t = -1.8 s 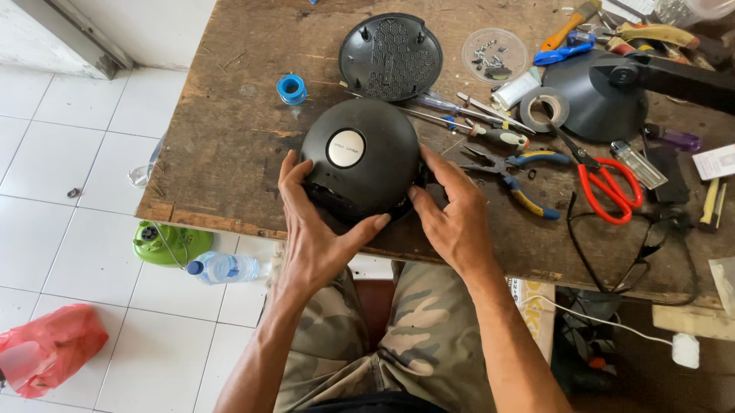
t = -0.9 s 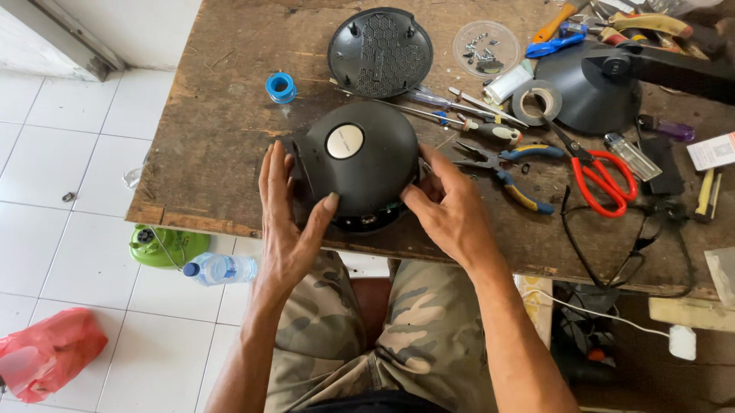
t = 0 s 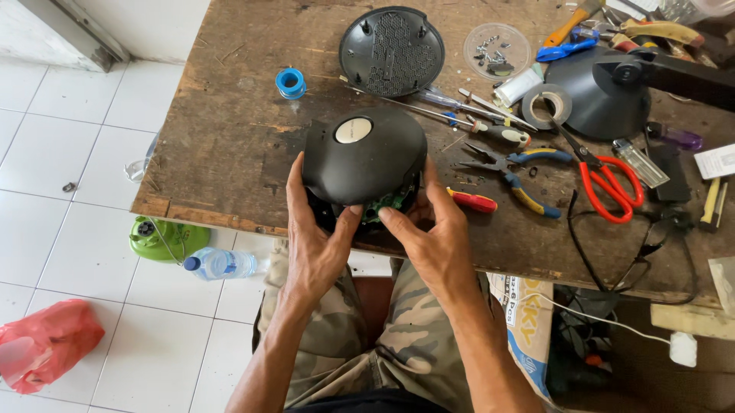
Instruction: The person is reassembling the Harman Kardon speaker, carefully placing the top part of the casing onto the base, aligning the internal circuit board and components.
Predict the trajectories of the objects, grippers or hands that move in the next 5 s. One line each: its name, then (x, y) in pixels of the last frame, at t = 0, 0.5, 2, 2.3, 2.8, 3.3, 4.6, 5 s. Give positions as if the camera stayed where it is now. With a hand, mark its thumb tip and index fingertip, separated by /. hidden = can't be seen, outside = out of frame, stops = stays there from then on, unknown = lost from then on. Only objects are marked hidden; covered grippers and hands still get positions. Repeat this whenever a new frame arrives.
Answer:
black domed speaker top cover with silver logo: (364, 155) (367, 159) (353, 151) (350, 144) (340, 126) (333, 117) (338, 126) (357, 155)
black speaker base with green circuit board: (370, 211) (371, 213) (355, 205) (352, 199) (357, 187) (352, 183) (341, 201) (341, 201)
left hand: (357, 204)/(297, 151) (352, 210)/(293, 136) (350, 208)/(294, 146) (330, 184)/(292, 142) (314, 160)/(292, 130) (297, 154)/(288, 138) (311, 162)/(302, 149) (328, 194)/(299, 141)
right hand: (382, 212)/(423, 158) (412, 178)/(418, 161) (418, 166)/(419, 136) (409, 175)/(413, 131) (404, 185)/(415, 153) (405, 188)/(410, 156) (368, 137)/(366, 141) (400, 189)/(402, 194)

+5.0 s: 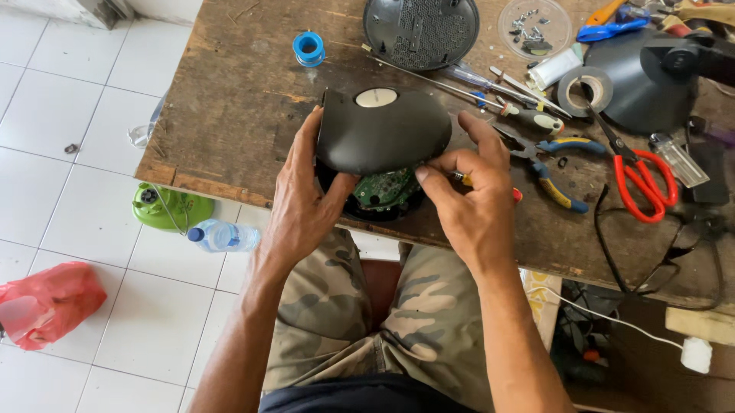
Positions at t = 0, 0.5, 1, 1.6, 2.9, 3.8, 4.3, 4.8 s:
black domed speaker top cover with silver logo: (381, 131) (381, 141) (375, 139) (375, 141) (384, 140) (398, 142) (400, 141) (381, 124)
black speaker base with green circuit board: (377, 189) (375, 201) (365, 201) (362, 202) (345, 196) (327, 172) (325, 173) (314, 178)
left hand: (347, 171)/(319, 112) (357, 192)/(322, 119) (353, 208)/(311, 137) (354, 221)/(325, 182) (342, 216)/(325, 180) (332, 185)/(324, 133) (361, 204)/(330, 136) (359, 189)/(328, 136)
right hand: (424, 171)/(427, 177) (419, 199)/(418, 200) (400, 220)/(422, 180) (412, 206)/(392, 195) (411, 208)/(427, 136) (409, 212)/(432, 117) (402, 221)/(430, 100) (394, 188)/(408, 112)

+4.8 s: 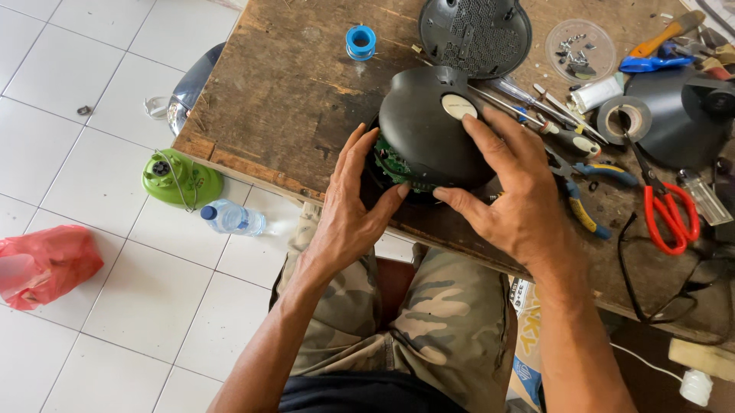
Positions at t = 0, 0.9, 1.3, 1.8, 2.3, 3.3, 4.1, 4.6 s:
black domed speaker top cover with silver logo: (436, 126) (433, 124) (435, 118) (435, 124) (432, 117) (440, 109) stops
black speaker base with green circuit board: (399, 170) (416, 180) (413, 173) (409, 177) (417, 177) (430, 171) (434, 169) (437, 175)
left hand: (403, 187)/(377, 132) (400, 164)/(400, 163) (385, 150)/(389, 149) (375, 158)/(381, 154) (363, 153)/(369, 145) (390, 149)/(391, 149) (430, 186)/(408, 159) (433, 188)/(406, 172)
right hand: (438, 190)/(466, 118) (438, 178)/(461, 128) (443, 171)/(471, 123) (443, 185)/(486, 123) (453, 172)/(488, 120) (482, 145)/(506, 104) (491, 138)/(482, 143) (493, 149)/(484, 144)

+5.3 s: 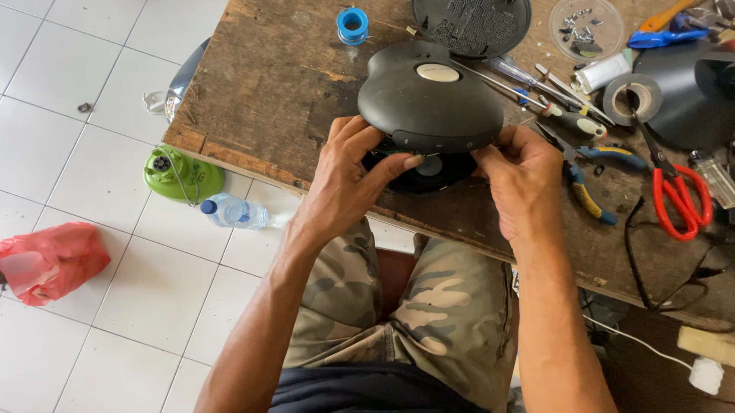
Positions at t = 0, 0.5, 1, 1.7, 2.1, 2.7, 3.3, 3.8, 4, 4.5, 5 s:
black domed speaker top cover with silver logo: (431, 99) (429, 98) (433, 98) (432, 108) (442, 112) (439, 94) (436, 105) (439, 101) (435, 95) (438, 110) (446, 114)
black speaker base with green circuit board: (430, 169) (428, 168) (428, 165) (427, 175) (436, 181) (439, 163) (437, 179) (437, 177) (437, 172) (435, 191) (440, 183)
curved black button strip: (440, 143) (435, 142) (446, 143) (443, 157) (452, 158) (449, 124) (439, 151) (449, 147) (442, 140) (446, 174) (479, 199)
left hand: (415, 159)/(391, 163) (410, 154)/(381, 167) (422, 177)/(394, 161) (431, 191)/(403, 150) (433, 196)/(407, 161) (434, 213)/(416, 124) (437, 211)/(421, 142) (439, 208)/(428, 139) (439, 207)/(425, 135) (437, 211)/(411, 159) (440, 210)/(424, 162)
right hand: (471, 139)/(484, 148) (476, 134)/(480, 144) (495, 142)/(488, 139) (473, 147)/(481, 155) (497, 153)/(500, 162) (506, 121)/(503, 73) (523, 144)/(501, 89) (495, 151)/(508, 78) (498, 136)/(485, 69) (509, 151)/(487, 89) (485, 170)/(497, 109)

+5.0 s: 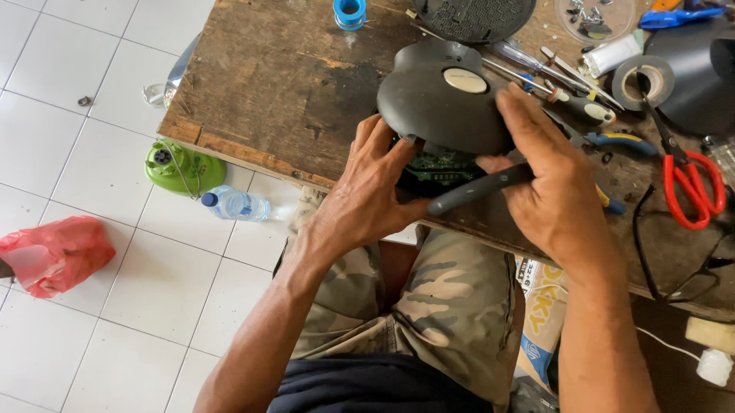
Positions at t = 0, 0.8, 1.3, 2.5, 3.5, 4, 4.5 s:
black speaker base with green circuit board: (440, 171) (444, 167) (439, 175) (432, 158) (437, 167) stops
curved black button strip: (480, 187) (559, 127) stops
left hand: (440, 200)/(423, 150) (437, 202)/(422, 134) (432, 210)/(411, 145) (394, 171)/(381, 141) (395, 156)/(387, 167) (386, 146)/(390, 156) (394, 149)/(391, 160)
right hand: (487, 157)/(499, 92) (555, 149)/(560, 134) (487, 159)/(492, 161) (488, 150)/(480, 151) (494, 144)/(492, 141) (493, 145)/(496, 141) (498, 151)/(503, 150)

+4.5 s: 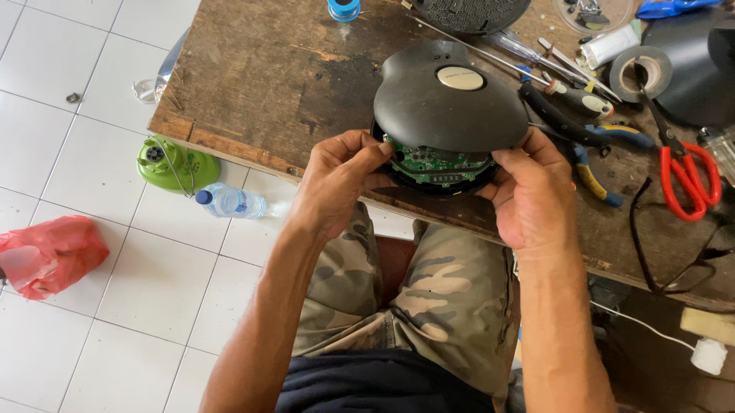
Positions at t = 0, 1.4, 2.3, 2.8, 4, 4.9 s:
black domed speaker top cover with silver logo: (450, 98) (450, 89) (459, 80) (451, 102) (453, 100) (455, 95)
black speaker base with green circuit board: (439, 166) (436, 163) (431, 159) (428, 177) (443, 179) (446, 172)
left hand: (391, 145)/(389, 156) (389, 141)/(378, 169) (393, 141)/(373, 169) (392, 154)/(375, 175) (403, 167)/(399, 173) (402, 157)/(398, 154)
right hand: (496, 146)/(501, 145) (527, 106)/(508, 108) (540, 115)/(519, 113) (517, 147)/(503, 146) (496, 195)/(511, 112) (465, 194)/(510, 112)

